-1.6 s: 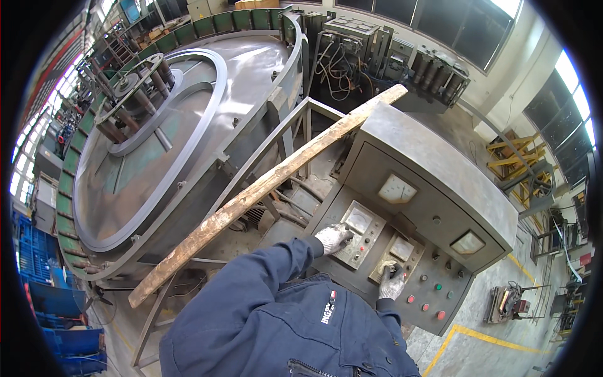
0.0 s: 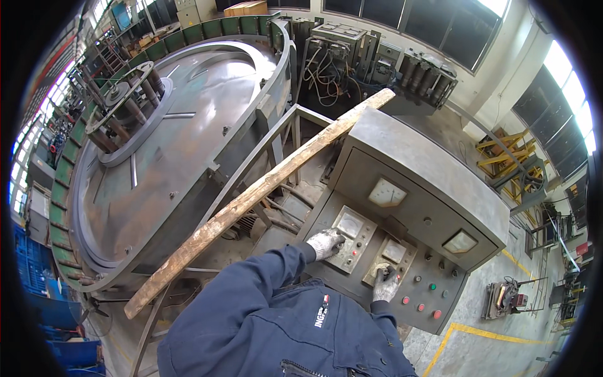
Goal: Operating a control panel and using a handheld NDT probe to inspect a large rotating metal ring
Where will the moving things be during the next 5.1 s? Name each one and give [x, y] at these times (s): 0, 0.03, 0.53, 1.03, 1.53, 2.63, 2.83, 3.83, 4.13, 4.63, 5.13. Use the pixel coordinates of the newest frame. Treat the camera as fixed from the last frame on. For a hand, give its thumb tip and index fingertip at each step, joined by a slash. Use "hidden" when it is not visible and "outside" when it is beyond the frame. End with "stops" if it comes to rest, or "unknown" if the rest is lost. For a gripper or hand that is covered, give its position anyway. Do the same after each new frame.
black rotary control knob: [340, 239] [340, 239] [341, 239] [341, 238] [337, 237] [328, 234] [330, 235] [341, 238] stops
left hand: [337, 250]/[342, 241] [337, 250]/[342, 241] [337, 249]/[342, 241] [338, 249]/[344, 241] [335, 247]/[340, 240] [327, 242]/[332, 234] [327, 243]/[332, 235] [337, 249]/[343, 241] stops

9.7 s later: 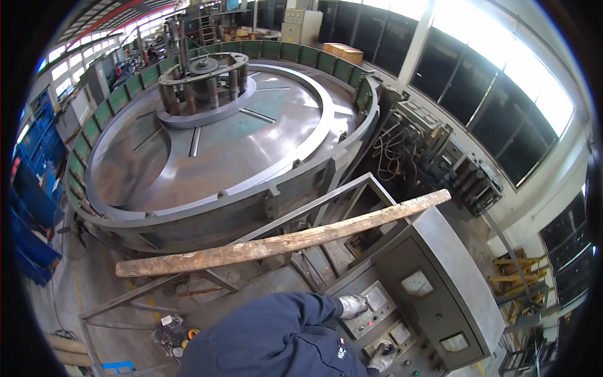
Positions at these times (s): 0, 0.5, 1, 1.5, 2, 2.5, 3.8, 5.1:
black rotary control knob: [365, 304] [369, 305] [363, 305] [360, 305] [352, 300] [351, 298] hidden hidden
black rotary control knob: [386, 350] [391, 350] [384, 349] [384, 349] [377, 341] [376, 339] hidden hidden
left hand: [356, 314]/[360, 311] [359, 312]/[361, 310] [356, 314]/[359, 311] [350, 311]/[354, 307] [347, 306]/[354, 303] [346, 305]/[353, 301] outside outside
right hand: [383, 345]/[389, 347] [383, 345]/[393, 351] [382, 345]/[389, 345] [379, 345]/[384, 345] [372, 339]/[377, 340] [372, 338]/[378, 339] outside outside

